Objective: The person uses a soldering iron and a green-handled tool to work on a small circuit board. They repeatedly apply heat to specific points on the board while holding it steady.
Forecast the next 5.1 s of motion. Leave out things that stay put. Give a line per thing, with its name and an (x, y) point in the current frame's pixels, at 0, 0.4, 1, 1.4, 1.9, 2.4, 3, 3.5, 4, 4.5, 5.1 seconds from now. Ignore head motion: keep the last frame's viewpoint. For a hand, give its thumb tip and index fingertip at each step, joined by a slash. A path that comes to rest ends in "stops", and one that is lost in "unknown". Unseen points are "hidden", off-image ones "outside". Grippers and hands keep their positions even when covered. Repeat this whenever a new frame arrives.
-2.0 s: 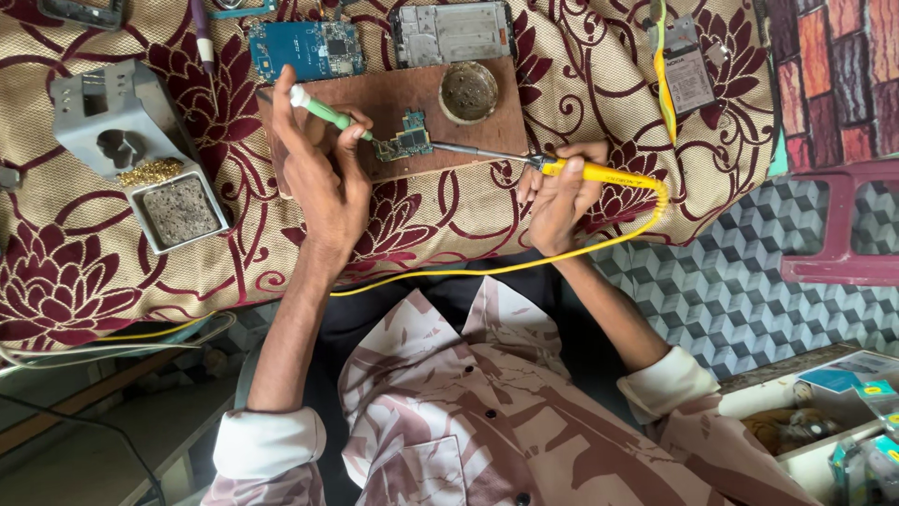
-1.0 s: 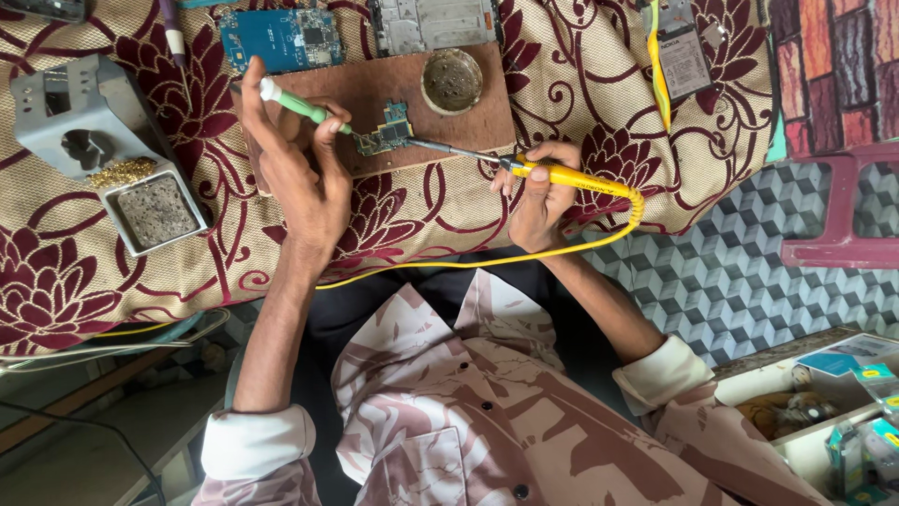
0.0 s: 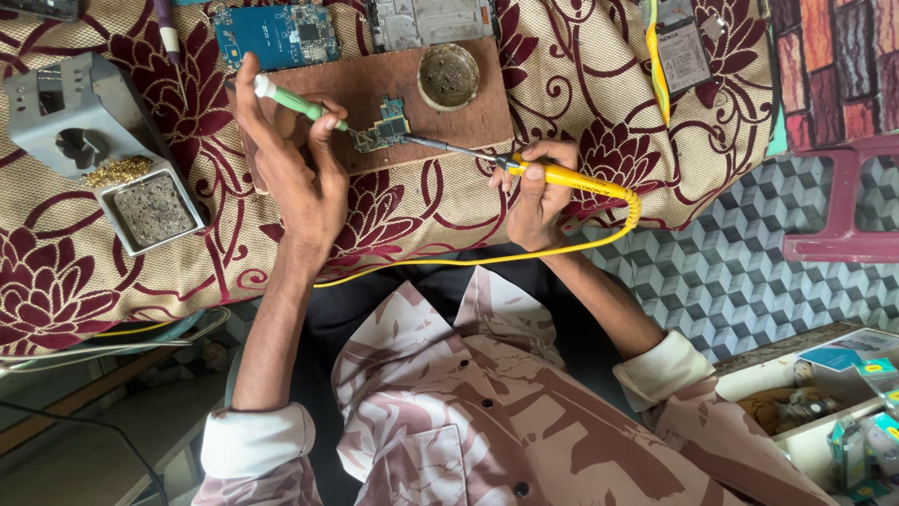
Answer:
yellow soldering iron: (521, 167) (520, 168) (521, 159) (536, 148) (523, 170) (523, 175) (517, 197) (492, 225) (506, 232) (539, 172) (523, 161)
green-handled screwdriver: (305, 107) (304, 107) (307, 106) (308, 98) (308, 96) (311, 101) (308, 111) (307, 113) (291, 126) (286, 133) (284, 129)
left hand: (323, 105)/(247, 72) (322, 107)/(248, 73) (322, 108)/(250, 70) (323, 100)/(250, 63) (322, 98)/(248, 58) (325, 103)/(254, 65) (321, 112)/(248, 75) (320, 113)/(248, 77) (306, 127)/(226, 89) (304, 137)/(222, 96) (304, 132)/(217, 88)
right hand: (534, 166)/(529, 158) (532, 165)/(527, 157) (530, 152)/(536, 154) (548, 150)/(551, 135) (530, 175)/(540, 156) (530, 182)/(540, 164) (522, 200)/(533, 193) (496, 232)/(527, 244) (483, 270)/(510, 223) (533, 178)/(551, 164) (506, 169)/(533, 154)

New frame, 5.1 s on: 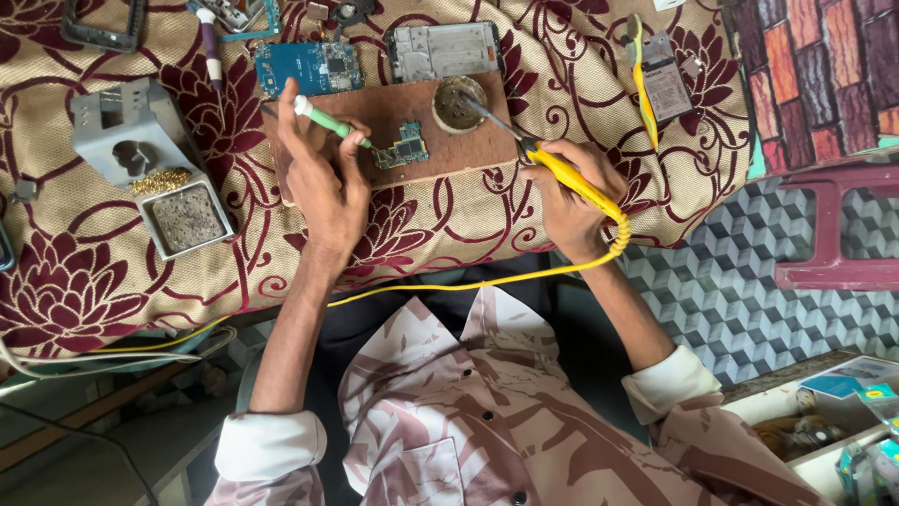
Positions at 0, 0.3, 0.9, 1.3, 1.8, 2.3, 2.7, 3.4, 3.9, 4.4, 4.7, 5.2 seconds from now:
yellow soldering iron: (539, 155) (538, 139) (539, 148) (535, 158) (560, 162) (546, 157) (579, 141) (548, 163) (539, 162) (527, 168) (517, 159) (497, 156)
green-handled screwdriver: (336, 125) (333, 121) (332, 121) (335, 124) (336, 122) (341, 110) (346, 106) (346, 103) (347, 101) (339, 103) (338, 114) (326, 145)
left hand: (350, 130)/(287, 86) (345, 127)/(285, 78) (347, 129)/(284, 81) (342, 136)/(280, 84) (345, 132)/(284, 86) (352, 116)/(289, 73) (360, 107)/(292, 69) (358, 108)/(297, 72) (358, 106)/(298, 72) (353, 109)/(292, 73) (348, 114)/(289, 81) (339, 149)/(272, 115)
right hand: (524, 162)/(548, 147) (521, 141)/(544, 126) (531, 140)/(542, 132) (532, 165)/(548, 150) (568, 143)/(571, 160) (560, 158)/(565, 151) (585, 145)/(597, 137) (556, 148)/(562, 165) (548, 149)/(556, 166) (531, 155)/(548, 172) (512, 149)/(541, 164) (476, 139)/(520, 152)

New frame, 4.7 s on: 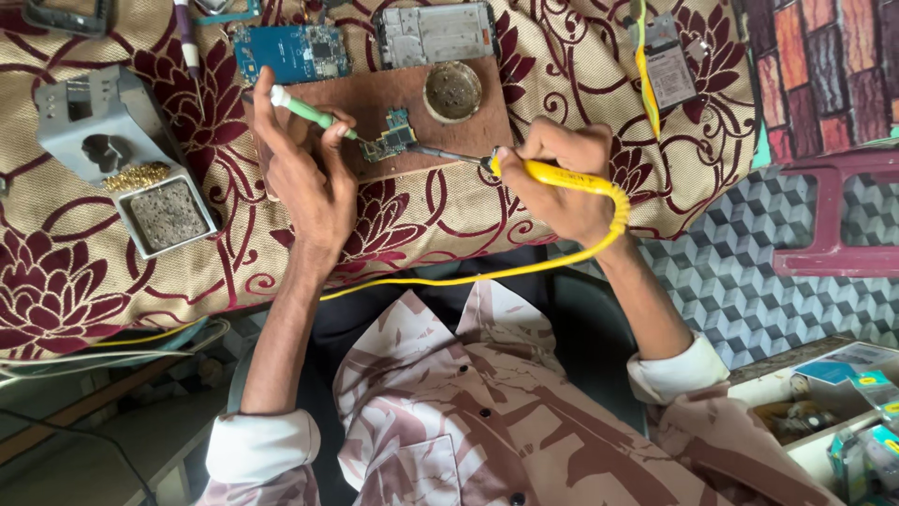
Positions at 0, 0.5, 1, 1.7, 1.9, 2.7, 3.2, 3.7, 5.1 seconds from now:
yellow soldering iron: (507, 166) (485, 166) (494, 192) (487, 226) (501, 217) (477, 219) (476, 208) (471, 208) (477, 161)
green-handled screwdriver: (319, 117) (305, 152) (301, 163) (291, 179) (281, 174) (270, 173) (269, 168) (268, 172) (283, 185)
left hand: (330, 116)/(264, 83) (321, 153)/(246, 121) (317, 165)/(237, 133) (300, 176)/(226, 146) (293, 171)/(218, 136) (285, 172)/(204, 141) (281, 171)/(202, 139) (283, 170)/(195, 139) (299, 182)/(222, 150)
right hand: (502, 156)/(532, 171) (463, 149)/(509, 163) (492, 163)/(523, 192) (482, 204)/(507, 237) (510, 192)/(519, 223) (476, 196)/(500, 231) (478, 185)/(501, 218) (471, 184)/(493, 220) (453, 142)/(498, 159)

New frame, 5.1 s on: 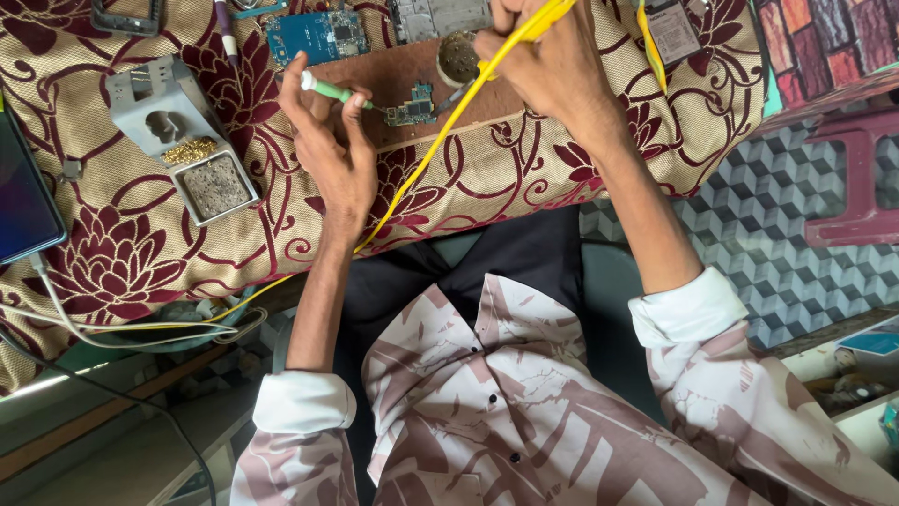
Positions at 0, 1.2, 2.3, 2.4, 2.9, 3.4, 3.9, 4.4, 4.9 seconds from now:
yellow soldering iron: (503, 53) (493, 53) (470, 11) (464, 16) (429, 50) (419, 40) outside (507, 13) (624, 4)
green-handled screwdriver: (341, 93) (339, 100) (367, 106) (362, 107) (351, 57) stops
left hand: (353, 94)/(296, 59) (352, 99)/(297, 68) (362, 97)/(361, 91) (357, 100)/(365, 88) (460, 138)/(434, 105) (403, 4)/(392, 59) outside (576, 96)/(594, 4) (675, 200)/(686, 114)
right hand: (482, 40)/(520, 47) (479, 59)/(493, 54) (411, 57)/outside (411, 66)/(471, 12) (400, 78)/(444, 22) (430, 104)/(459, 39) (382, 334)/(391, 317) (539, 96)/(584, 49) (628, 88)/(665, 30)

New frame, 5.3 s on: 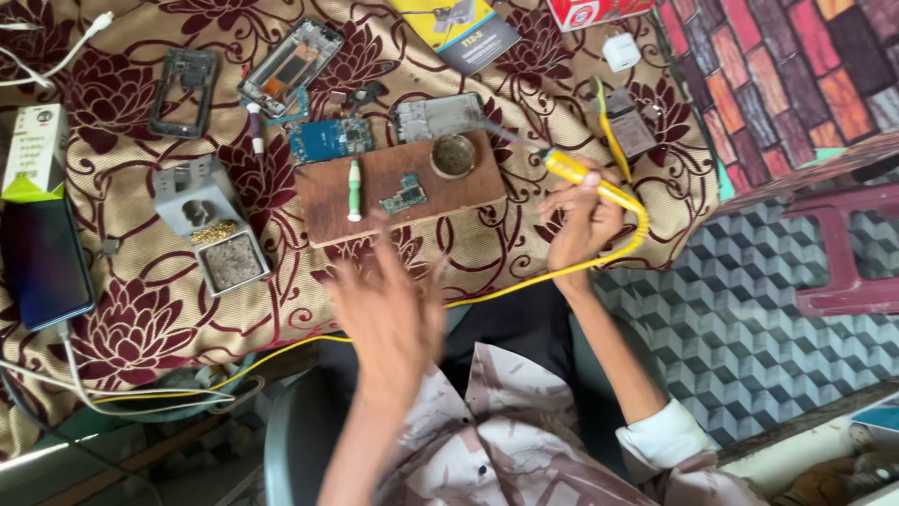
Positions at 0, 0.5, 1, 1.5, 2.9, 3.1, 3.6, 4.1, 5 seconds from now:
yellow soldering iron: (559, 163) (526, 187) (557, 170) (539, 175) (515, 191) (515, 187) (518, 189) (520, 177) (499, 161)
green-handled screwdriver: (354, 186) (349, 183) (333, 189) (397, 187) (333, 184) (329, 185) (361, 182) (342, 176) (326, 170)
small green circuit board: (406, 195) (406, 195) (406, 195) (406, 195) (406, 195) (406, 195) (400, 183) (396, 178) (393, 167)
left hand: (434, 269)/(382, 232) (339, 197)/(320, 202) (331, 188)/(330, 186) (380, 175)/(387, 175) (308, 176)/(319, 174) (301, 174)/(314, 171) (337, 165)/(354, 167) (305, 164)/(330, 161) (299, 151)/(277, 122)
right hand: (594, 179)/(568, 171) (537, 194)/(534, 179) (587, 195)/(577, 167) (566, 203)/(558, 172) (534, 197)/(528, 184) (536, 187)/(524, 181) (540, 186)/(528, 181) (543, 175)/(528, 173) (520, 153)/(510, 157)

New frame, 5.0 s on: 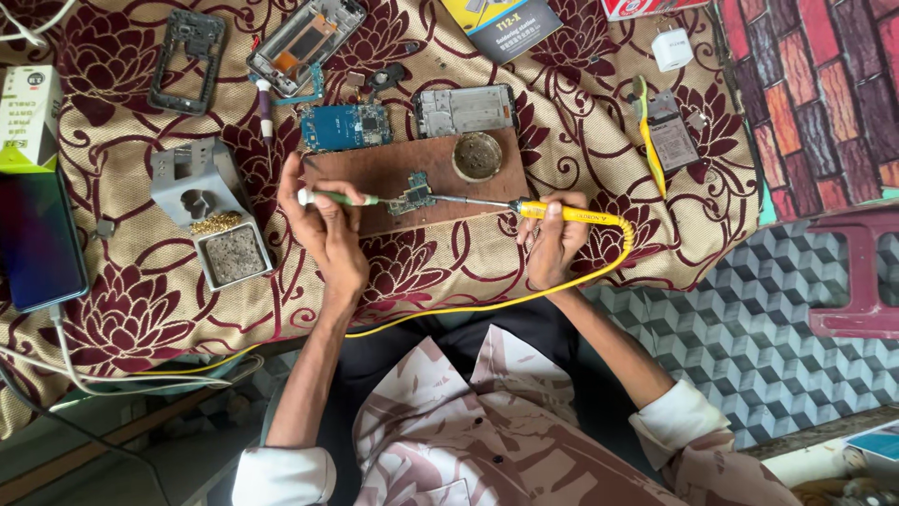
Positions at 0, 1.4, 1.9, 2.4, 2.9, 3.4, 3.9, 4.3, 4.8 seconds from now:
left hand: (318, 192)/(295, 155) (334, 194)/(298, 158) stops
right hand: (556, 206)/(544, 204) (561, 202)/(548, 205) (560, 205)/(550, 209) (563, 198)/(553, 203) (562, 196)/(554, 202) (548, 204)/(543, 211) (560, 194)/(553, 200) (555, 193)/(549, 202) (541, 193)/(537, 203)

